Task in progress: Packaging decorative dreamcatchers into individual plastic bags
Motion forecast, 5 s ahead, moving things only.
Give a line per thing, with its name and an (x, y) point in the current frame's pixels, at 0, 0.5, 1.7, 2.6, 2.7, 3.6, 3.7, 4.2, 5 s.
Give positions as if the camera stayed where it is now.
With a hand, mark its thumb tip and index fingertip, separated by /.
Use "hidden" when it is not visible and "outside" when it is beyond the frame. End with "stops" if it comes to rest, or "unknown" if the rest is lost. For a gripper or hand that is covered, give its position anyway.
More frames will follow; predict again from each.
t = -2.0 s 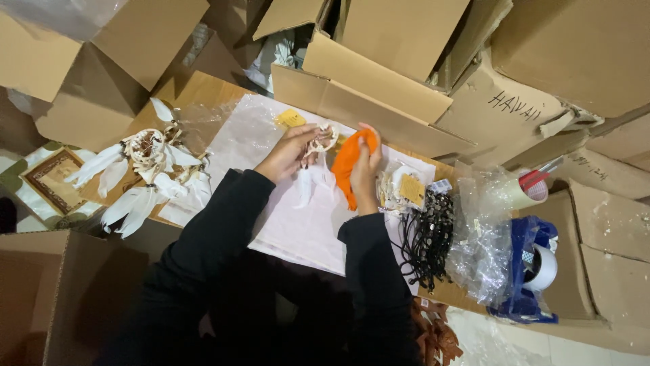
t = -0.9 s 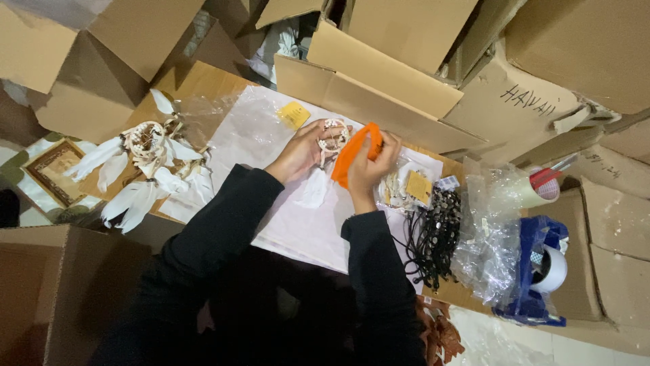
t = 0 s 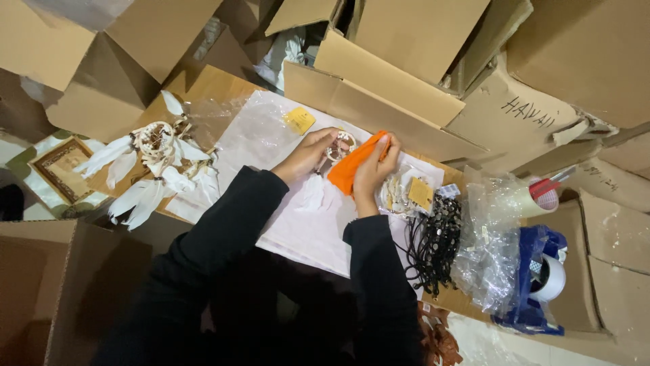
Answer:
small white feathered dreamcatcher: (334, 157) (339, 140) (347, 151) (337, 158) stops
orange cloth: (353, 163) (347, 165) (370, 167) (348, 179) stops
left hand: (336, 133)/(349, 139) (346, 154)/(345, 149) (345, 150)/(339, 156) (346, 157)/(341, 164) (347, 156)/(344, 163) (347, 156)/(346, 159) (352, 160)/(349, 159) (344, 146)/(343, 155) (341, 147)/(335, 151)
right hand: (385, 138)/(382, 136) (367, 136)/(360, 137) (412, 144)/(395, 138) (376, 134)/(366, 160) (384, 138)/(368, 158) (378, 139)/(359, 153) (379, 139)/(363, 159) (373, 135)/(362, 157) (370, 134)/(364, 155)

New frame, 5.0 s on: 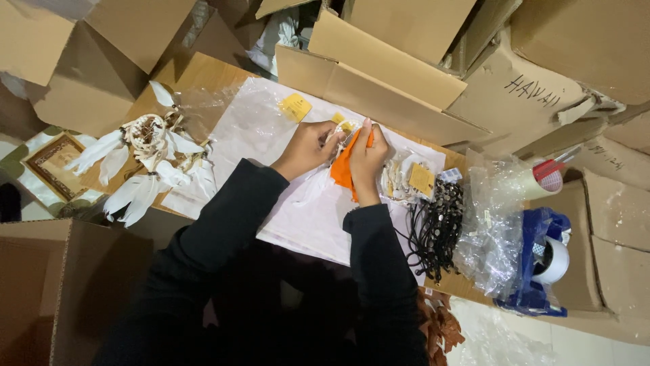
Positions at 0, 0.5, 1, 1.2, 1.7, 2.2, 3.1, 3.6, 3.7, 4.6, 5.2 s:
small white feathered dreamcatcher: (338, 143) (338, 143) (346, 127) (347, 123) (334, 124) (328, 118) (322, 116) (318, 115) (323, 120) (340, 146) (336, 161)
orange cloth: (345, 164) (346, 163) (351, 157) (339, 158) (342, 155) (334, 153) (353, 152) (348, 151) (359, 149) (362, 147) (375, 139)
left hand: (340, 135)/(334, 140) (341, 137)/(341, 143) (338, 124)/(342, 126) (339, 131)/(345, 130) (337, 127)/(335, 122) (334, 118)/(329, 116) (323, 105)/(319, 106) (316, 102)/(315, 103) (324, 109)/(322, 110) (341, 140)/(342, 139) (317, 108)/(313, 110)
right hand: (370, 120)/(364, 143) (372, 120)/(365, 144) (389, 123)/(374, 120) (365, 122)/(355, 131) (370, 122)/(361, 124) (351, 125)/(348, 118) (383, 125)/(384, 117) (360, 121)/(368, 117) (374, 120)/(392, 112) (372, 121)/(394, 112) (344, 133)/(347, 121)

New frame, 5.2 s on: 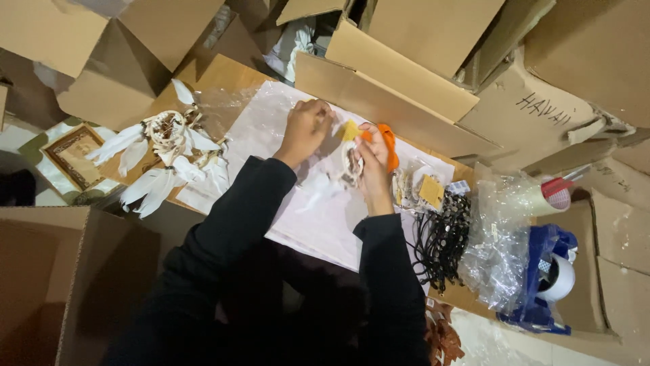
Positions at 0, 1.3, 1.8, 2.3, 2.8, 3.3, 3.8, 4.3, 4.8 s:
small white feathered dreamcatcher: (347, 166) (330, 181) stops
yellow paper tag: hidden (344, 134) (348, 140) (332, 146) (336, 139) (340, 138) (345, 137) (350, 143) (350, 151)
left hand: (333, 113)/(329, 115) (346, 135)/(346, 134) (332, 124)/(334, 127) (202, 119)/(209, 117) (151, 163)/(140, 162) (133, 145)/(131, 144) (221, 125)/(228, 115) (344, 124)/(352, 116) (342, 135)/(351, 130)
right hand: (358, 139)/(361, 127) (345, 139)/(354, 126) (361, 134)/(362, 129) (351, 134)/(350, 132) (355, 131)/(355, 128) (360, 130)/(360, 127) (361, 125)/(362, 124) (357, 132)/(366, 122) (348, 139)/(348, 126)

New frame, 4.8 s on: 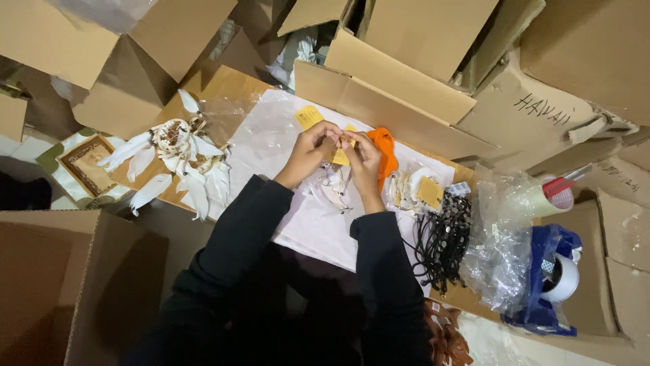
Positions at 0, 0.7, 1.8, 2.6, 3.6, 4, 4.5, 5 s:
left hand: (336, 138)/(344, 133) (340, 147)/(341, 141) (328, 143)/(332, 139) (332, 137)/(335, 136) (339, 145)/(340, 139) (336, 144)/(338, 139) (335, 143)/(338, 140) (330, 138)/(334, 134)
right hand: (343, 143)/(343, 129) (345, 142)/(347, 142) (355, 140)/(354, 138) (349, 143)/(352, 134) (349, 142)/(347, 141) (348, 141)/(348, 138) (347, 139)/(349, 138) (341, 140)/(341, 140)

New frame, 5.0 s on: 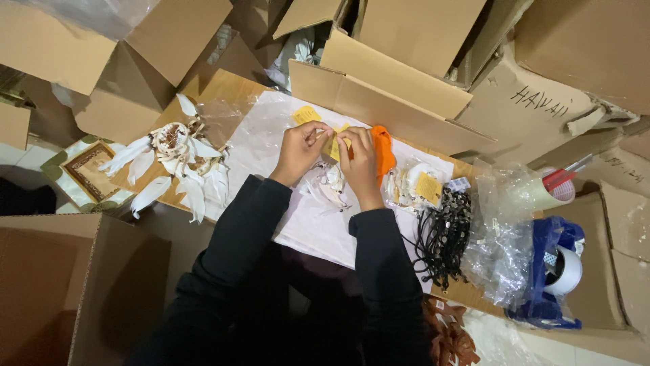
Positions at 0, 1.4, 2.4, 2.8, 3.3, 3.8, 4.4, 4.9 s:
left hand: (328, 136)/(331, 131) (329, 135)/(332, 130) (335, 136)/(335, 134) (333, 140)/(335, 137) (334, 141)/(337, 138) (335, 144)/(340, 138) (336, 136)/(341, 134) (338, 135)/(344, 142)
right hand: (339, 138)/(338, 138) (337, 141)/(343, 138) (344, 136)/(342, 135) (347, 134)/(342, 136) (344, 138)/(344, 136) (344, 137)/(342, 134) (344, 137)/(341, 133) (352, 135)/(349, 135)

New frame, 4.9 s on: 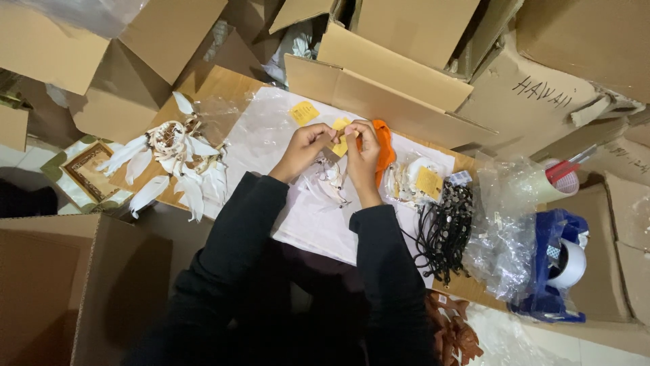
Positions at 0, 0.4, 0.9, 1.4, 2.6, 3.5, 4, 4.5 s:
yellow paper tag: (340, 144) (344, 141) (340, 139) (340, 139) (334, 132) (332, 128) (338, 134) (331, 131)
left hand: (335, 130)/(341, 137) (338, 137)/(343, 138) (338, 135)/(341, 134) (338, 135)/(343, 134) (339, 135)/(338, 132) (336, 130)/(335, 123) (343, 141)/(342, 128) (330, 130)/(317, 110)

